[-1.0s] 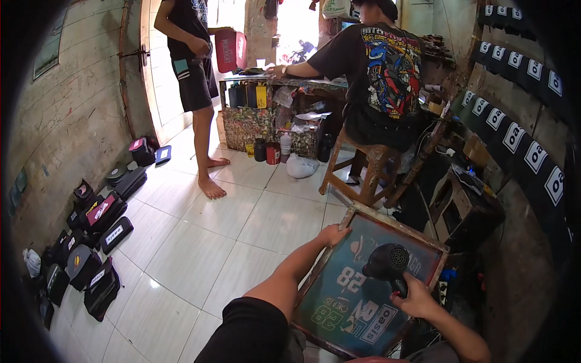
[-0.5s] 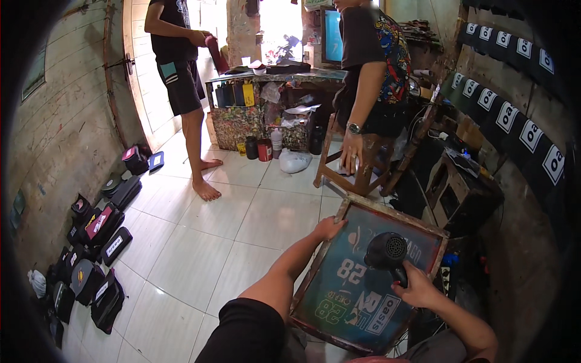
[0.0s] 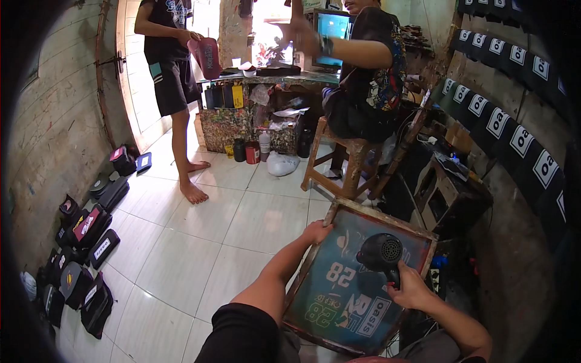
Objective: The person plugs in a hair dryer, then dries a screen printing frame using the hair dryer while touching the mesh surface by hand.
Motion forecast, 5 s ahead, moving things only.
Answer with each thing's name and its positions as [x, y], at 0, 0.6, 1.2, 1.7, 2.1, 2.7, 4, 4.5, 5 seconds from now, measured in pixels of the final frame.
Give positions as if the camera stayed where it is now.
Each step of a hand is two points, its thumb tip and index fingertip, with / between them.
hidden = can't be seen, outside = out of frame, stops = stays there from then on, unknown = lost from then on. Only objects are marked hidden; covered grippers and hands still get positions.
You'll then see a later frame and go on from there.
black hair dryer: [381, 253] [378, 254] [376, 255] [380, 253] [383, 254] [411, 252] [456, 260] [451, 251] [449, 250]
left hand: [335, 223]/[325, 224] [336, 222]/[324, 225] [337, 224]/[324, 219] [351, 250]/[345, 227] [359, 276]/[369, 256] [375, 276]/[384, 254] [406, 282]/[417, 262] [406, 275]/[418, 256] [415, 267]/[424, 247]
right hand: [392, 285]/[395, 269] [388, 286]/[390, 268] [387, 287]/[390, 271] [389, 285]/[391, 266] [392, 286]/[394, 266] [414, 282]/[419, 262] [445, 292]/[457, 270] [438, 281]/[452, 263] [437, 279]/[453, 261]

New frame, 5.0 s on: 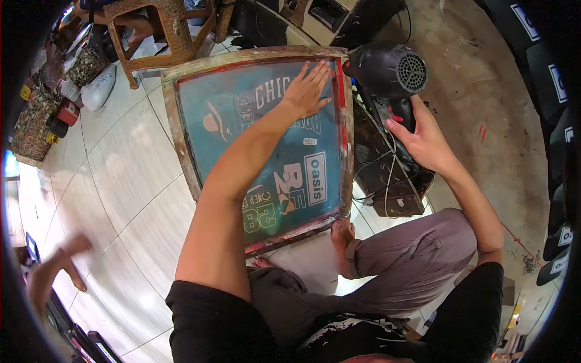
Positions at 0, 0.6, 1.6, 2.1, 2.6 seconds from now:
black hair dryer: [389, 73] [385, 73] [359, 75] [341, 82] [355, 37]
left hand: [330, 96]/[329, 68] [329, 120]/[334, 94] [298, 141]/[302, 110] [276, 105]/[266, 72] [267, 76]/[259, 42]
right hand: [390, 118]/[400, 87] [387, 118]/[391, 85] [367, 122]/[365, 93] [360, 122]/[355, 89] [358, 86]/[356, 54]

